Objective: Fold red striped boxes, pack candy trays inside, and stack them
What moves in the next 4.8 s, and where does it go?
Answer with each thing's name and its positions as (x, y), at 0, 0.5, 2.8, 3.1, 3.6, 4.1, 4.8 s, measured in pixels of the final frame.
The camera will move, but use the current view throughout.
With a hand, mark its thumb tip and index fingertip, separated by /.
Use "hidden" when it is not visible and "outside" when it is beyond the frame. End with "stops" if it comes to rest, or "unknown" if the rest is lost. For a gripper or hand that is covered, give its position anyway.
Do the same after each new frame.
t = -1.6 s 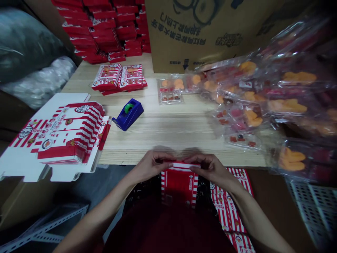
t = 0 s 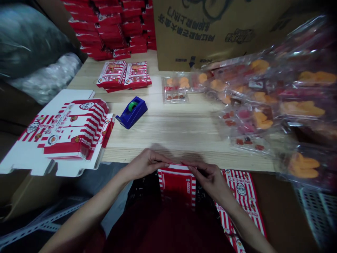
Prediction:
red striped box: (177, 186) (177, 184) hidden (180, 145) (174, 151) (180, 144) (102, 36)
blue tape dispenser: (132, 112) (132, 112) (142, 121) stops
left hand: (169, 166)/(177, 163) (165, 163)/(175, 160) (131, 121)/(128, 125) (124, 125)/(124, 130) (144, 137)/(147, 134) (183, 138)/(165, 125) (87, 63)/(83, 42)

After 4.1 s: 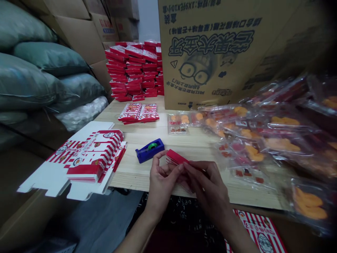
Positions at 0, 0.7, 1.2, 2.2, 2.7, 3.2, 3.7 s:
red striped box: (180, 167) (140, 106) (147, 107) (146, 110) (143, 109) stops
red striped box: hidden hidden hidden hidden (96, 142) (90, 153) (167, 162)
left hand: (183, 163)/(170, 153) (129, 116)/(129, 107) (145, 115)/(148, 112) (128, 108)/(120, 111) (116, 139)/(110, 127) (91, 157)/(99, 152) (143, 164)/(148, 158)
right hand: (192, 175)/(184, 163) (196, 143)/(194, 144) (178, 141)/(177, 144) unknown

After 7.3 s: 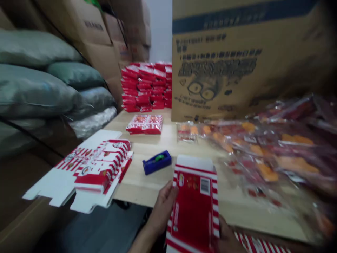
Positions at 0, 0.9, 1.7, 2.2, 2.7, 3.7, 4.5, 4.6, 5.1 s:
red striped box: (194, 207) (196, 224) (200, 235) (190, 234) (192, 240) (195, 234) (196, 248) (196, 250) (196, 246)
left hand: (179, 187)/(184, 182) (175, 192)/(168, 186) (182, 196)/(182, 201) (177, 194)/(176, 189) (179, 202)/(185, 200) (186, 198)/(190, 199) (183, 220)/(194, 208) (182, 220)/(192, 207) (182, 218)/(189, 205)

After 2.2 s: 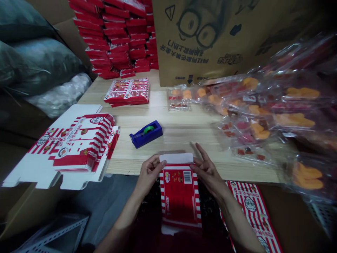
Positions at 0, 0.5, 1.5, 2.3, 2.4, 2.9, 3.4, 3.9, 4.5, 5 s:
red striped box: (180, 194) (181, 199) (184, 195) (185, 205) (185, 206) (185, 203) (184, 203) (185, 202) (182, 195) (186, 192)
left hand: (167, 163)/(166, 158) (169, 170)/(176, 167) (176, 165)/(180, 166) (173, 186)/(184, 174) (172, 185)/(182, 173) (172, 183)/(179, 172) (173, 183)/(179, 172) (168, 180)/(175, 171) (136, 136)/(135, 137) (134, 136)/(133, 140)
right hand: (191, 166)/(192, 147) (193, 171)/(190, 166) (191, 165)/(183, 163) (197, 183)/(189, 176) (195, 183)/(188, 175) (192, 180)/(185, 174) (193, 180)/(186, 173) (193, 176)/(185, 170) (193, 175)/(187, 172) (201, 176)/(196, 171)

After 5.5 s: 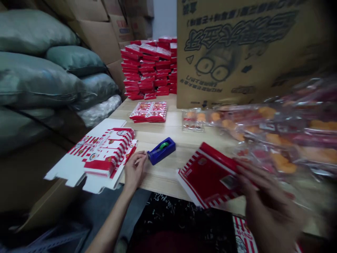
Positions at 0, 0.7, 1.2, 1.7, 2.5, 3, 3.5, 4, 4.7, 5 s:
red striped box: (212, 177) (201, 177) (203, 194) (199, 178) (193, 170) (192, 166) (192, 166) (192, 166) (191, 173) (191, 176)
wrapped clear candy tray: (193, 120) (193, 120) (193, 120) (193, 120) (180, 115) (199, 175) (164, 215) (120, 182) (151, 187) (151, 185)
left hand: (150, 155)/(149, 158) (202, 170)/(184, 153) (198, 171)/(195, 154) (189, 152)/(189, 144) (176, 115)/(169, 118) (169, 182)/(178, 179) (148, 214)/(149, 207) (115, 187)/(109, 183) (144, 186)/(146, 183) (149, 182)/(150, 177)
right hand: (236, 182)/(234, 174) (221, 189)/(213, 183) (238, 178)/(234, 173) (228, 180)/(228, 175) (219, 168)/(219, 160) (222, 183)/(222, 169) (180, 180)/(174, 166) (173, 163)/(167, 146) (196, 192)/(185, 159) (197, 195)/(184, 162)

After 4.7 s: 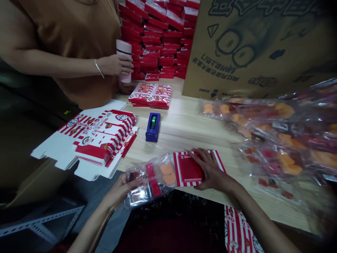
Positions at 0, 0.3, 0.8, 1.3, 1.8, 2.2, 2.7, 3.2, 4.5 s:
red striped box: (197, 169) (198, 172) (195, 174) (196, 172) (190, 180) (189, 189) (184, 192) (183, 228) (201, 227)
wrapped clear candy tray: (151, 180) (151, 180) (155, 175) (157, 166) (159, 169) (161, 176) (165, 173) hidden hidden
left hand: (145, 179)/(146, 175) (150, 176)/(150, 169) (160, 170)/(159, 168) (152, 161)/(152, 156) (155, 162)/(158, 156) (160, 169)/(166, 161) (169, 172)/(175, 163) (167, 178)/(163, 161) (169, 180)/(175, 175)
right hand: (196, 185)/(188, 152) (197, 188)/(187, 155) (193, 191)/(184, 159) (187, 186)/(184, 157) (180, 189)/(180, 161) (178, 196)/(181, 167) (172, 194)/(182, 164) (203, 193)/(206, 174) (212, 200)/(213, 212)

